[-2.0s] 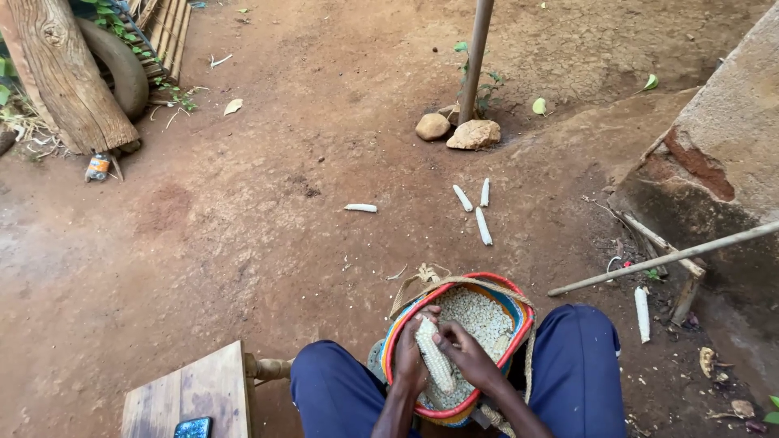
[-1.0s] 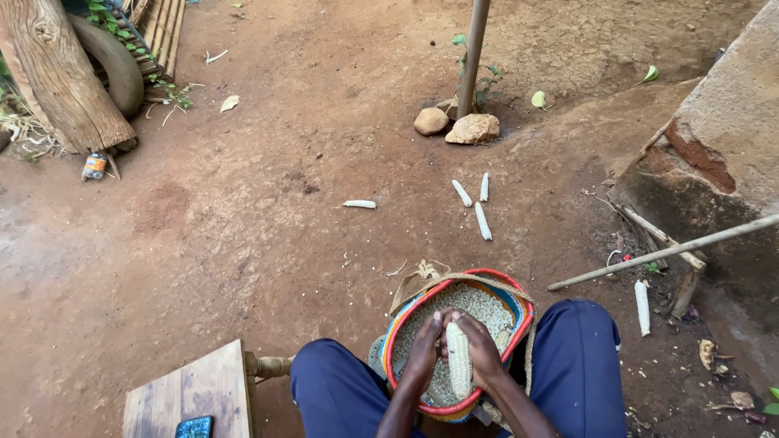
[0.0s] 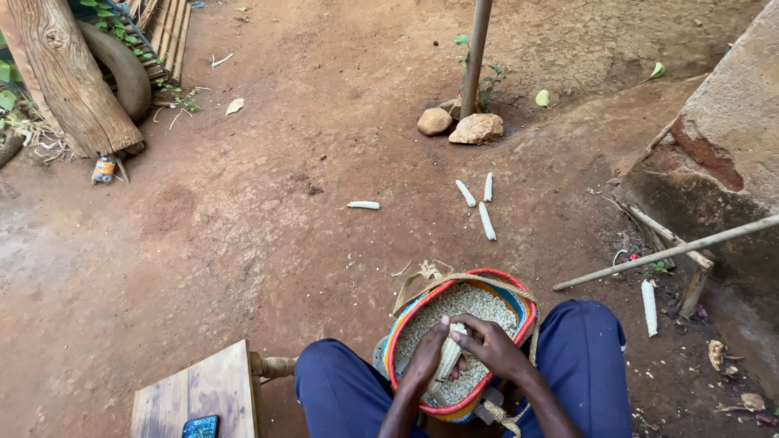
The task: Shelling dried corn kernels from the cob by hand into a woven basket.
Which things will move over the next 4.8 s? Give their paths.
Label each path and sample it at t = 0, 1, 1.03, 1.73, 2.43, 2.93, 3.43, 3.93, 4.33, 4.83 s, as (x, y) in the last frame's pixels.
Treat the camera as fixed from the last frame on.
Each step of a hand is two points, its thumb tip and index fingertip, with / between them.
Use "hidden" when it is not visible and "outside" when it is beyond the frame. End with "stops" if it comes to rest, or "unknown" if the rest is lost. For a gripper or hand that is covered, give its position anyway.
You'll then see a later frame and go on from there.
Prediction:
white dried corn cob with kernels: (450, 352) (451, 359) (451, 359) (446, 352) (442, 346) (443, 349) (441, 344) (448, 334) (455, 351) (455, 355)
left hand: (445, 317)/(462, 331) (443, 324)/(446, 327) (444, 325)/(448, 328) (446, 324)/(441, 317) (430, 314)/(431, 318) (432, 319)/(432, 317) (432, 318)/(431, 314) (430, 312)/(442, 312) (444, 320)/(449, 300) (454, 327)/(457, 312)
right hand: (454, 331)/(446, 322) (451, 338)/(447, 333) (452, 336)/(449, 332) (457, 322)/(453, 311) (440, 365)/(442, 327) (442, 370)/(439, 330) (439, 366)/(444, 329) (439, 357)/(453, 324) (440, 342)/(442, 329) (459, 320)/(450, 314)

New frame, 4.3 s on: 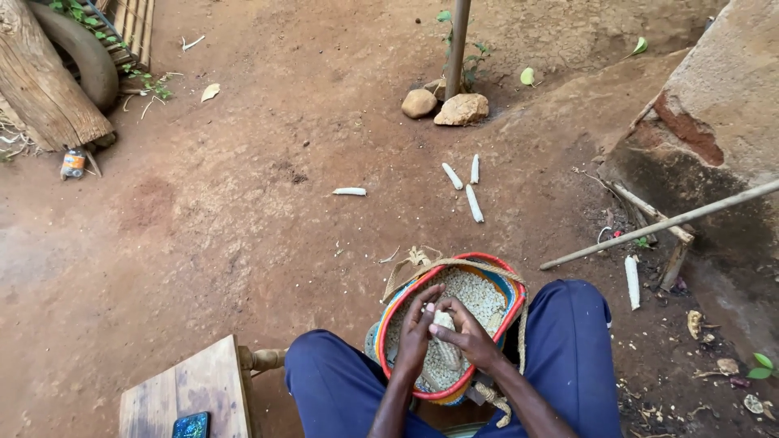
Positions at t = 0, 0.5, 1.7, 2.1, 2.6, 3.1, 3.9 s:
white dried corn cob with kernels: (444, 336) (445, 339) (444, 336) (439, 334) (438, 329) (432, 323) (442, 332)
left hand: (433, 305)/(437, 286) (443, 311)/(446, 297) (444, 314)/(452, 301) (436, 311)/(446, 313) (426, 307)/(439, 293) (412, 301)/(429, 289) (426, 305)/(434, 294)
right hand: (430, 327)/(431, 314) (448, 305)/(439, 299) (453, 303)/(452, 313) (449, 305)/(450, 309) (450, 303)/(448, 303) (436, 320)/(437, 302) (437, 316)/(431, 295)

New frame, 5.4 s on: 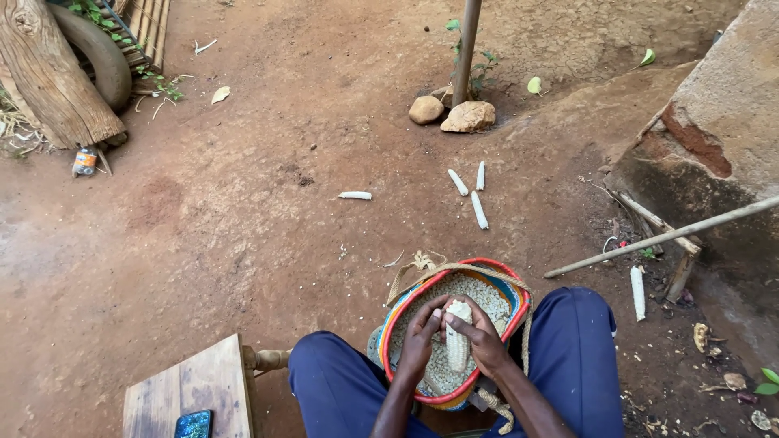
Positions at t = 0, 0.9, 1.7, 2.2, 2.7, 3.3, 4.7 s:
white dried corn cob with kernels: (458, 337) (461, 344) (453, 330) (448, 329) (443, 347) (436, 332) (439, 325)
left hand: (442, 313)/(450, 298) (458, 329)/(457, 299) (455, 327)/(460, 309) (456, 328)/(455, 303) (447, 319)/(456, 313) (426, 310)/(433, 294) (427, 308)/(433, 291)
right hand: (446, 316)/(447, 306) (459, 308)/(457, 300) (461, 307)/(466, 318) (454, 312)/(457, 317) (460, 304)/(455, 302) (438, 331)/(438, 311) (432, 347)/(439, 306)

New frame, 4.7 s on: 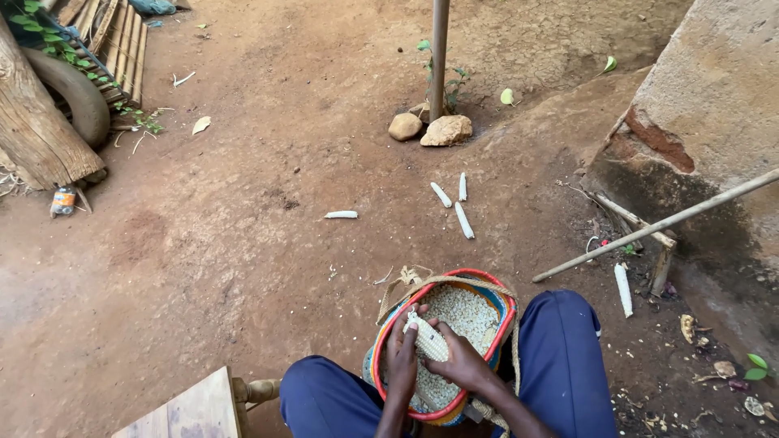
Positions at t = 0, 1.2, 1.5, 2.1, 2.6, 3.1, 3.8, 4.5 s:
left hand: (415, 324)/(420, 305) (421, 338)/(429, 312) (422, 340)/(428, 321) (422, 341)/(431, 311) (422, 337)/(427, 310) (421, 327)/(427, 319) (410, 323)/(417, 318) (416, 323)/(420, 313)
right hand: (423, 363)/(427, 320) (442, 359)/(448, 333) (443, 363)/(445, 336) (428, 357)/(444, 337) (427, 362)/(437, 328) (428, 336)/(427, 324) (418, 344)/(416, 319) (424, 344)/(427, 320)

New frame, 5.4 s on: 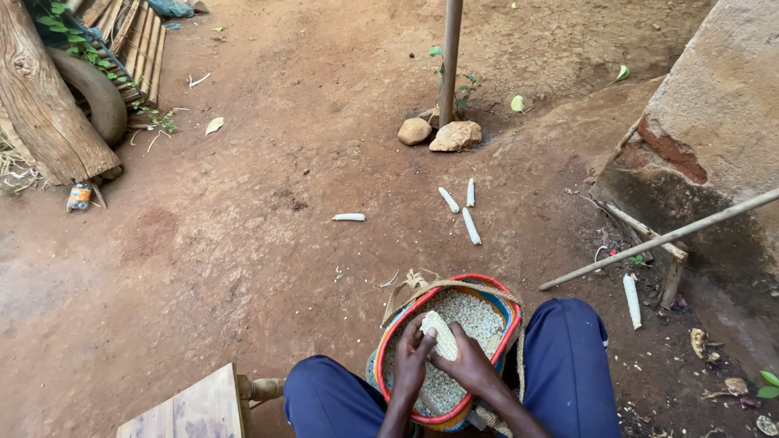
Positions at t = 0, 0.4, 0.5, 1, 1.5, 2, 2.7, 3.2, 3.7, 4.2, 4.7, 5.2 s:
white dried corn cob with kernels: (441, 337) (441, 338) (441, 338) (439, 340) (439, 355) (440, 357) (431, 364) (443, 362) (446, 364) (449, 351) (443, 348) (437, 357)
left hand: (432, 330)/(429, 314) (428, 332)/(430, 317) (426, 333)/(429, 315) (420, 340)/(431, 322) (430, 330)/(437, 327) (428, 334)/(432, 317) (427, 330)/(423, 327) (421, 321)/(441, 324) (426, 325)/(444, 315) (439, 332)/(443, 321) (441, 335)/(444, 319) (436, 336)/(438, 322)
right hand: (427, 354)/(440, 331) (427, 361)/(449, 321) (430, 361)/(448, 323) (427, 359)/(449, 323) (438, 330)/(419, 347) (438, 329)/(418, 346) (432, 335)/(422, 342) (429, 343)/(429, 320) (432, 339)/(425, 326) (444, 329)/(447, 314) (452, 318)/(444, 313) (442, 326)/(431, 316)

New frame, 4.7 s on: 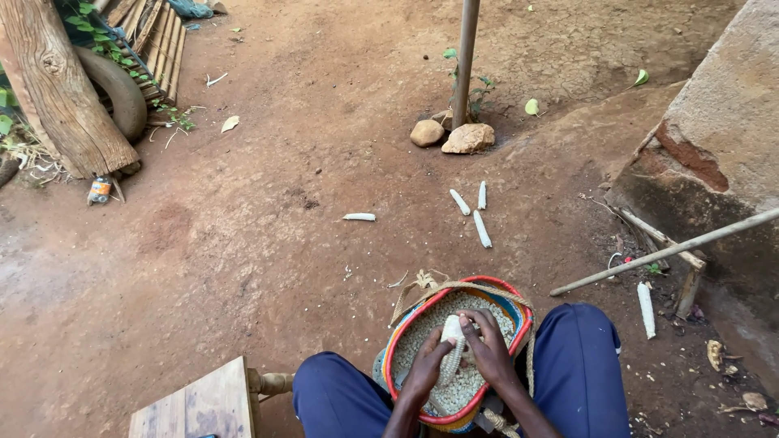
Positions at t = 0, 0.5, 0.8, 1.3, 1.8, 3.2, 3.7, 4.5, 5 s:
white dried corn cob with kernels: (452, 349) (446, 358) (443, 357) (432, 356) (453, 364) (464, 358) (448, 357) (440, 355) (443, 353)
left hand: (450, 337)/(454, 321) (446, 337)/(448, 324) (452, 342)/(449, 327) (433, 325)/(437, 321) (426, 322)/(447, 318) (457, 335)/(459, 322) (453, 341)/(458, 325) (446, 331)/(432, 318) (446, 343)/(448, 323)
right hand: (462, 320)/(454, 314) (452, 327)/(441, 317) (451, 328)/(437, 319) (439, 342)/(441, 340) (449, 336)/(444, 323) (462, 326)/(463, 321) (455, 327)/(441, 315) (459, 323)/(449, 320) (456, 327)/(450, 323)

